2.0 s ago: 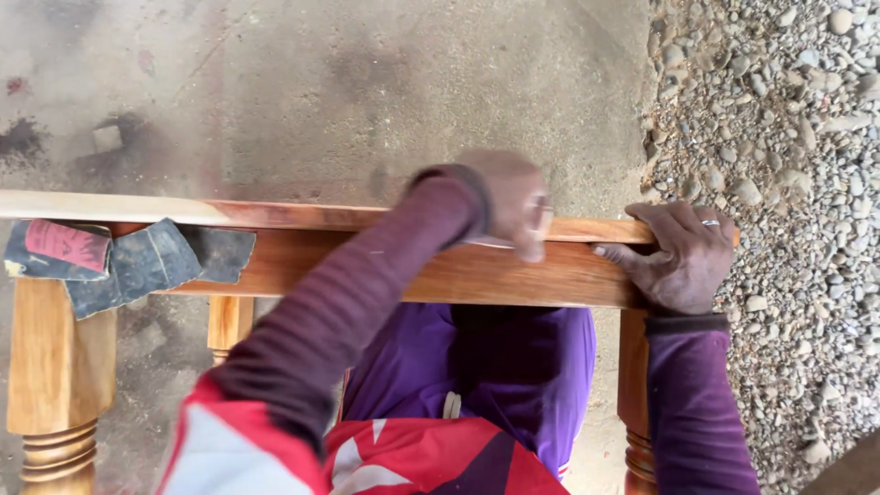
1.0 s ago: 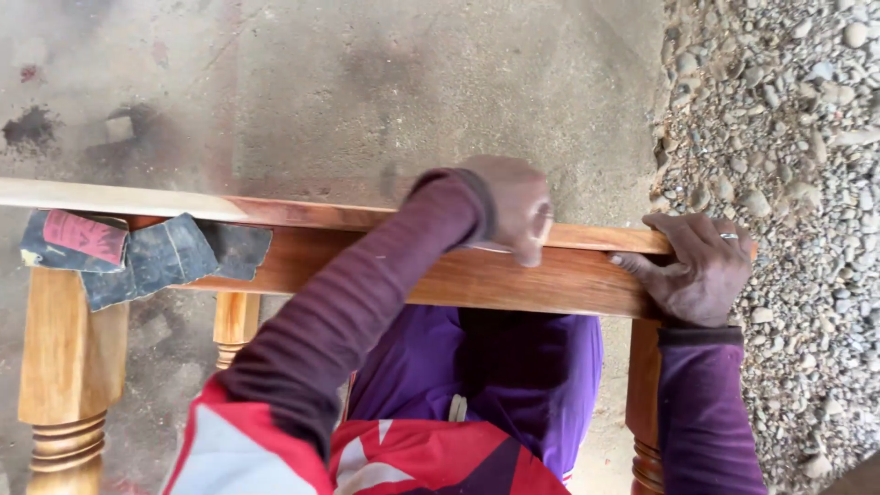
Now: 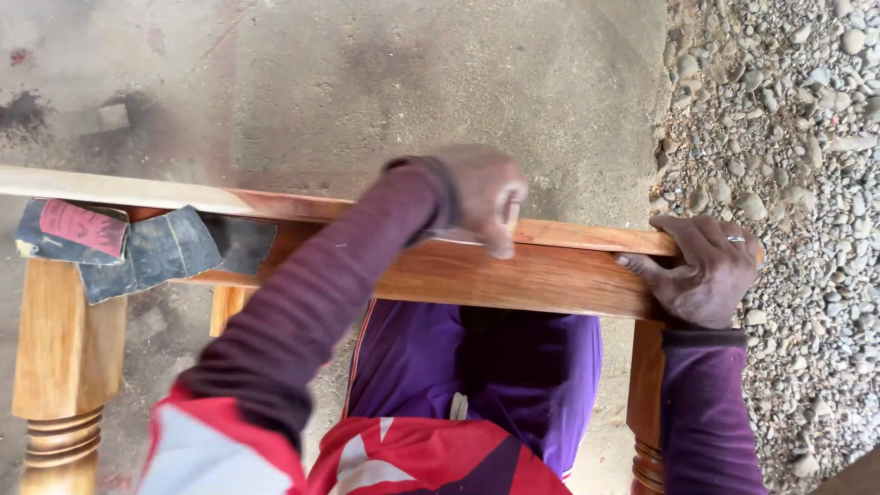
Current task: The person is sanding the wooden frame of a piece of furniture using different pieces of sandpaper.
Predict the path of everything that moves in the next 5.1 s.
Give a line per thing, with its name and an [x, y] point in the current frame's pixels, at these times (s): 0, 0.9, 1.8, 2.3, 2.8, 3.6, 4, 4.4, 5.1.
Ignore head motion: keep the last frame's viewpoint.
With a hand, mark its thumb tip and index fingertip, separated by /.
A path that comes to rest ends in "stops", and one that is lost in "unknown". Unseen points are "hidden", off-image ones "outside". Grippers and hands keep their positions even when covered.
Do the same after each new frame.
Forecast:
sanding block with reddish-brown sandpaper: [492, 224] [493, 234] [361, 219] [309, 198] [152, 347] [280, 421] [372, 289] [483, 216] [451, 186]
left hand: [487, 259]/[474, 226] [499, 270]/[492, 235] [392, 257]/[385, 224] [315, 237]/[319, 208] [217, 360]/[200, 308] [270, 363]/[310, 348] [413, 300]/[391, 246] [500, 253]/[490, 184] [470, 231]/[446, 151]
right hand: [620, 256]/[657, 230] [613, 261]/[652, 240] [613, 267]/[653, 242] [603, 262]/[637, 237] [366, 232]/[370, 207] [388, 246]/[390, 213] [617, 260]/[637, 234] [652, 254]/[698, 225] [653, 250]/[699, 226]

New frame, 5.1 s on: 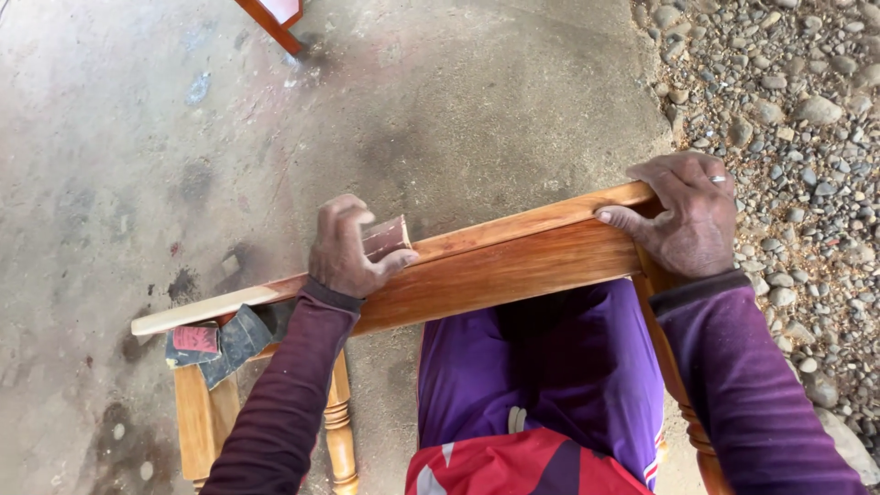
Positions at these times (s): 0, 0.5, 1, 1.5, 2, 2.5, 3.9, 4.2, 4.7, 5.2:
sanding block with reddish-brown sandpaper: [384, 241] [394, 251] [482, 237] [485, 235] [425, 253] [410, 258] [483, 242] [559, 218] [622, 204] [605, 209]
left hand: [420, 269]/[365, 217] [420, 268]/[392, 230] [490, 250]/[467, 231] [497, 248]/[473, 233] [457, 261]/[432, 241] [435, 270]/[411, 252] [509, 252]/[479, 233] [569, 234]/[539, 219] [621, 225]/[589, 208] [614, 225]/[583, 212]
right hand: [601, 219]/[637, 178] [602, 215]/[639, 180] [603, 216]/[639, 178] [598, 217]/[638, 183] [597, 217]/[635, 178] [595, 217]/[635, 178] [679, 168]/[668, 161] [682, 171]/[662, 174] [687, 166]/[656, 177] [687, 169]/[654, 182]

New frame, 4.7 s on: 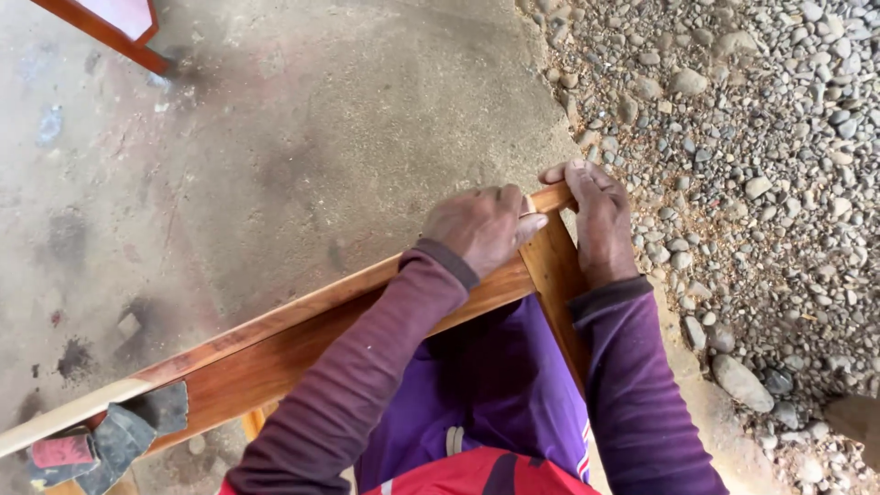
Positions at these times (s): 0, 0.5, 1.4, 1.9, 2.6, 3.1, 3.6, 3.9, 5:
sanding block with reddish-brown sandpaper: [523, 209] [508, 216] [444, 245] [482, 226] [448, 244] [490, 222] [533, 206] [537, 198] [517, 219]
left hand: [524, 231]/[492, 216] [518, 232]/[488, 220] [473, 254]/[447, 239] [508, 236]/[486, 213] [482, 252]/[457, 238] [524, 228]/[501, 219] [548, 221]/[519, 198] [558, 206]/[525, 192] [532, 229]/[510, 217]
right hand: [577, 165]/[551, 179] [578, 168]/[550, 184] [588, 169]/[557, 181] [591, 174]/[571, 178] [577, 193]/[565, 194] [576, 194]/[568, 197] [579, 194]/[571, 199] [576, 194]/[571, 203] [570, 196]/[568, 211]

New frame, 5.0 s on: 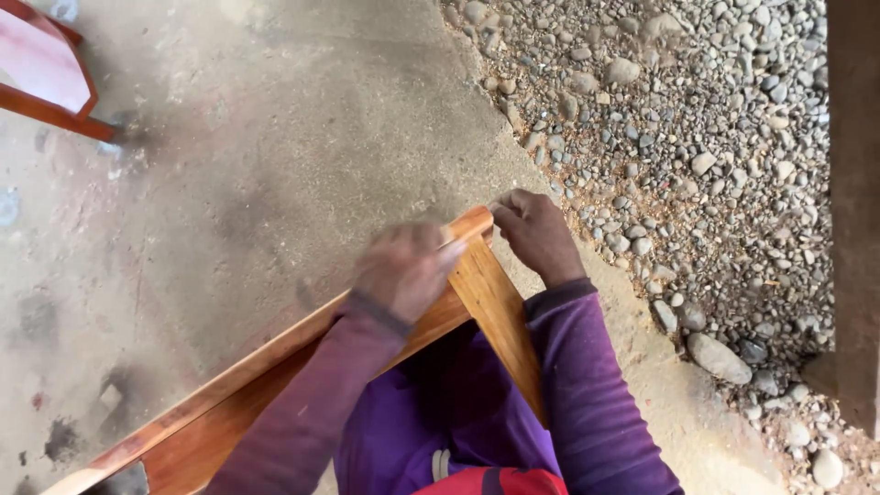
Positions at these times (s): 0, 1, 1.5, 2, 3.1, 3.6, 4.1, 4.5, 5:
sanding block with reddish-brown sandpaper: [441, 238] [250, 350] [363, 289] [240, 364] [244, 347] [475, 200] [221, 375] [394, 257] [422, 239]
left hand: [458, 245]/[435, 237] [273, 359]/[231, 328] [376, 305]/[344, 278] [274, 363]/[246, 338] [277, 348]/[263, 328] [481, 217]/[461, 217] [261, 371]/[233, 339] [403, 272]/[374, 243] [426, 259]/[410, 237]
right hand: [495, 204]/[499, 218] [362, 284]/[355, 272] [475, 224]/[482, 208] [537, 173]/[528, 183] [550, 168]/[544, 186] [519, 167]/[520, 186] [526, 172]/[524, 188] [522, 170]/[519, 189] [540, 175]/[537, 191]

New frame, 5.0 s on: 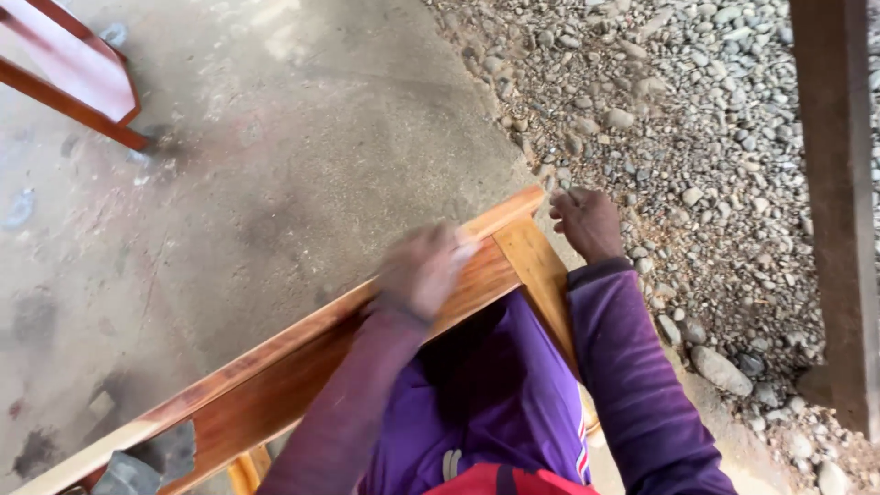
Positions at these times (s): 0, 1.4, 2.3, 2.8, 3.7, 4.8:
sanding block with reddish-brown sandpaper: [455, 239] [483, 221] [450, 242] [430, 255] [484, 229] [387, 269]
left hand: [457, 257]/[444, 237] [496, 227]/[477, 219] [525, 207]/[511, 194] [448, 259]/[428, 253] [490, 238]/[471, 235] [409, 272]/[391, 259]
right hand: [555, 192]/[551, 207] [536, 194]/[534, 213] [528, 208]/[518, 226] [516, 234]/[508, 223] [505, 243]/[487, 235] [530, 224]/[528, 221]

